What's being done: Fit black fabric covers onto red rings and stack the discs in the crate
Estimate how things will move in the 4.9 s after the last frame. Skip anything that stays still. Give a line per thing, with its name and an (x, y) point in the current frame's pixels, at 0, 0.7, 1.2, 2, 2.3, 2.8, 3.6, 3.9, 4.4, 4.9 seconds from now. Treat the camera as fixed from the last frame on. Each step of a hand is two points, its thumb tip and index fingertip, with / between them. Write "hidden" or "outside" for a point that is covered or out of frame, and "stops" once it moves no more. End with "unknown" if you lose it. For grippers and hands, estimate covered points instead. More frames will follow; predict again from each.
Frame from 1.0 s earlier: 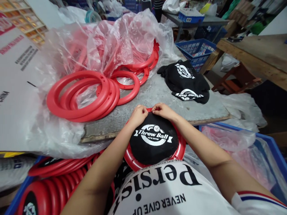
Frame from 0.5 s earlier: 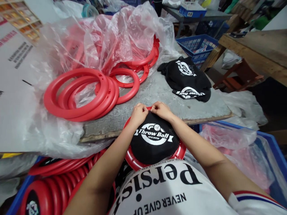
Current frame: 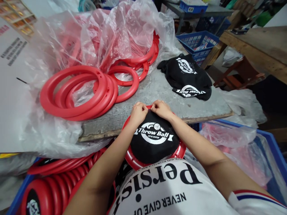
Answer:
left hand: (145, 109)/(147, 111) (146, 109)/(147, 111) (137, 111)/(140, 112) (143, 112)/(144, 113) (142, 110)/(144, 112) (142, 110)/(143, 112) (140, 110)/(142, 112) (140, 109)/(142, 111) (138, 114)/(141, 114) (144, 113)/(145, 114)
right hand: (153, 107)/(152, 109) (153, 107)/(152, 108) (152, 108)/(152, 110) (149, 107)/(149, 109) (147, 110)/(149, 111) (148, 109)/(149, 111) (149, 109)/(147, 110) (149, 109)/(147, 110) (153, 111)/(152, 112) (150, 112)/(150, 113)

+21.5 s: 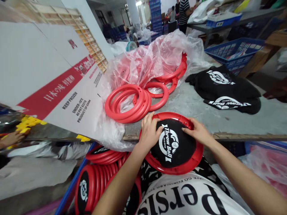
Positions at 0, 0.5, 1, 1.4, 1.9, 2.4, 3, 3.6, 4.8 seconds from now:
red ring with black fabric cover: (172, 143) (164, 154) (176, 158) (178, 151) (189, 148) (190, 142) (188, 141) (186, 144) (183, 144)
left hand: (160, 125)/(159, 119) (162, 125)/(162, 126) (168, 130)/(169, 130) (172, 135)/(170, 129) (178, 132)/(175, 130) (176, 125)/(177, 126) (175, 123)/(176, 125) (175, 123)/(176, 126) (170, 124)/(172, 125)

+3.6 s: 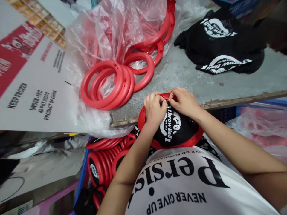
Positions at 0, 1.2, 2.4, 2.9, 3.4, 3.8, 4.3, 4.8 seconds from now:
red ring with black fabric cover: (171, 122) (168, 123) (164, 123) (168, 124) stops
left hand: (162, 101)/(163, 103) (156, 102)/(158, 104) (162, 104)/(159, 106) (151, 110)/(152, 104) (150, 106)/(151, 107) stops
right hand: (169, 99)/(169, 100) (162, 100)/(162, 102) unknown

